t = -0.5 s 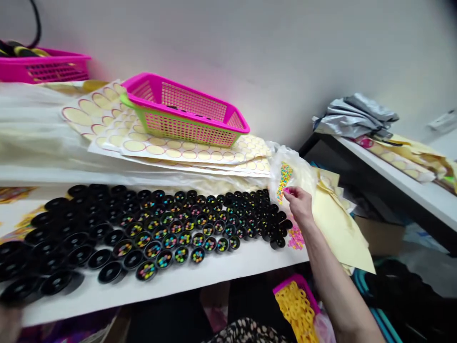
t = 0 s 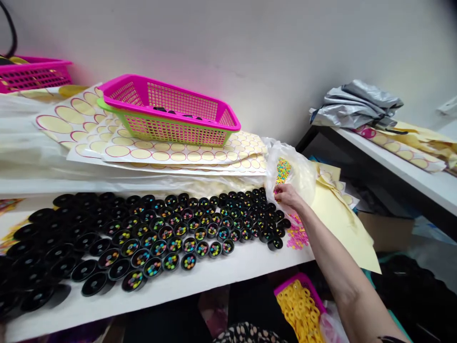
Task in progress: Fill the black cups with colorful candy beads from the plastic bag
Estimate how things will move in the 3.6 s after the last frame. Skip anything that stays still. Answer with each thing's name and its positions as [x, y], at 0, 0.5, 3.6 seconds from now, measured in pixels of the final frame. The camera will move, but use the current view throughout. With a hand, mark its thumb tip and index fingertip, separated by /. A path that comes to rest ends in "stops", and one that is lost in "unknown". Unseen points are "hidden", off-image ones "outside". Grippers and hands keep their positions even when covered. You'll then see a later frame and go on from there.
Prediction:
small pink scoop: [277, 192] [264, 198] [271, 196]
right hand: [276, 196]/[275, 195] [259, 207]/[260, 197] [267, 201]/[271, 194]

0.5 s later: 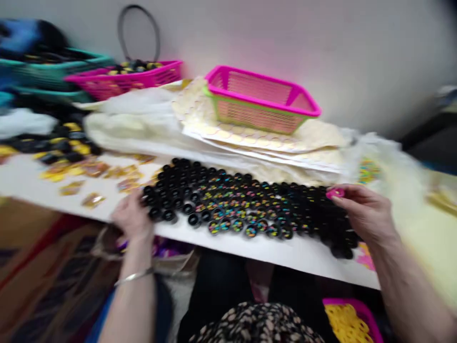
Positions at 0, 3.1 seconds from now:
right hand: [327, 200]/[330, 191] [337, 197]/[343, 191]

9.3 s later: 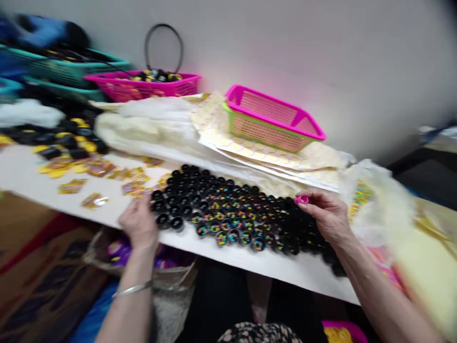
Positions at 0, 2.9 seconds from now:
left hand: [149, 195]/[151, 199] [144, 201]/[148, 215]
right hand: [300, 204]/[302, 196] [191, 214]/[192, 220]

